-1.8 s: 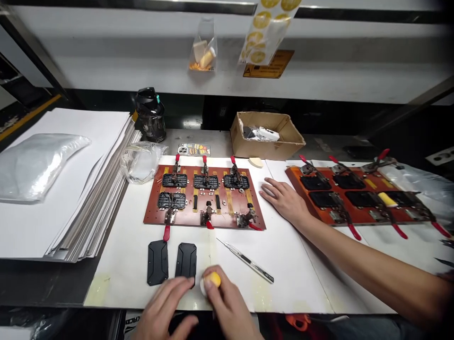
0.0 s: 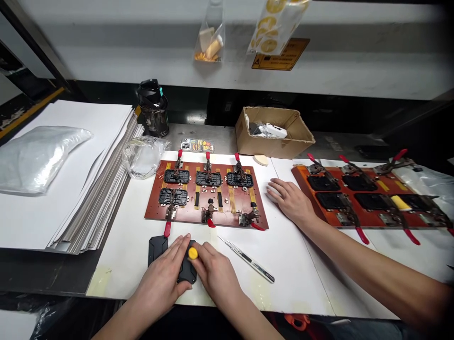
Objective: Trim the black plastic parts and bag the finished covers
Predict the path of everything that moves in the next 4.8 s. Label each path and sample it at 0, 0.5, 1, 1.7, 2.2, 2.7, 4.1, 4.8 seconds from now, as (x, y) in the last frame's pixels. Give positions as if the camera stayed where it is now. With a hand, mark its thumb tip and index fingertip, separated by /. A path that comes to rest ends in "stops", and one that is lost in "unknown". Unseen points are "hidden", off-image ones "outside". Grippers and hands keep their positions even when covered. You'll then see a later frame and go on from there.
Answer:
black plastic cover: (157, 250) (157, 250) (157, 250) (157, 250) (157, 250) (157, 250) (143, 264) (144, 268)
black plastic cover: (188, 263) (188, 259) (187, 263) (188, 261) (188, 261) (187, 260) (185, 255) (185, 255)
yellow and white sponge applicator: (193, 253) (192, 279) (208, 278) (199, 267) (195, 279) (200, 258) (138, 272) (139, 270)
left hand: (181, 280)/(189, 237) (180, 278)/(189, 234) (182, 279)/(188, 234) (183, 278)/(189, 235) (181, 276)/(190, 235) (182, 278)/(190, 235) (141, 281)/(140, 243) (141, 282)/(140, 245)
right hand: (193, 255)/(190, 246) (196, 277)/(189, 263) (205, 278)/(198, 264) (198, 269)/(194, 256) (195, 271)/(191, 260) (197, 265)/(194, 252) (154, 280)/(147, 270) (155, 276)/(146, 265)

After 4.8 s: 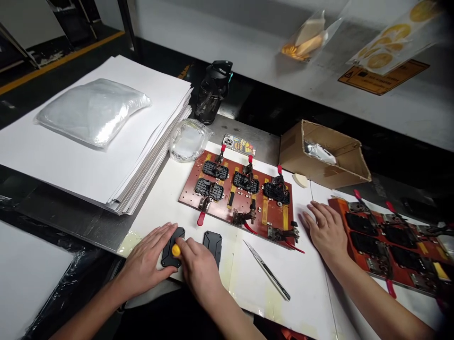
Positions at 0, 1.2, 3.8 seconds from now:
black plastic cover: (172, 247) (171, 249) (152, 253)
yellow and white sponge applicator: (176, 250) (184, 254) (176, 181)
left hand: (168, 260)/(177, 226) (169, 262)/(176, 228) (168, 266)/(161, 240)

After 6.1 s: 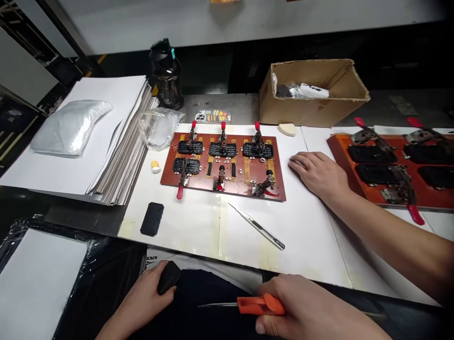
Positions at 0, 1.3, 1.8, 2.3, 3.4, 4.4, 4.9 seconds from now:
black plastic cover: (152, 219) (152, 219) (154, 218) (167, 212) stops
black plastic cover: (169, 277) (199, 235) (195, 225) stops
orange air blow gun: (261, 305) outside hidden hidden hidden hidden hidden
small clear plastic bag: hidden hidden hidden hidden hidden (193, 236) (184, 232)
left hand: (170, 283)/(172, 262) (214, 243)/(188, 210) (162, 227)/(142, 208) (152, 216)/(153, 207) (166, 219)/(161, 205) (189, 215)/(192, 220) (175, 220)/(178, 201)
right hand: (254, 323)/(265, 321) outside/(318, 338) unknown

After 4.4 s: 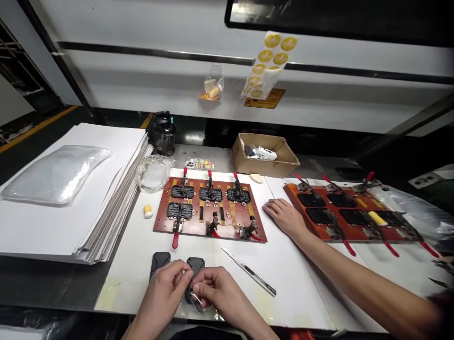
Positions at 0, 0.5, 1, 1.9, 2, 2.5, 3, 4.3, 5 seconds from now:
black plastic cover: (160, 263) (160, 263) (160, 263) (160, 263) (160, 263) (160, 263) (160, 263) (143, 278) (147, 277)
small clear plastic bag: (194, 295) (185, 291) (184, 275) (183, 270) (179, 270) (176, 268) (163, 269) (126, 277) (128, 264)
left hand: (189, 269)/(191, 274) (175, 277)/(178, 254) (178, 265)/(180, 279) (181, 270)/(178, 274) (184, 279)/(184, 283) (169, 266)/(172, 273) (155, 261)/(156, 274) (126, 273)/(128, 275) (133, 273)/(136, 272)
right hand: (191, 286)/(194, 294) (183, 269)/(176, 273) (188, 272)/(188, 278) (178, 267)/(188, 275) (174, 267)/(184, 276) (174, 272)/(185, 285) (178, 270)/(186, 283) (150, 275)/(154, 288) (153, 279)/(156, 286)

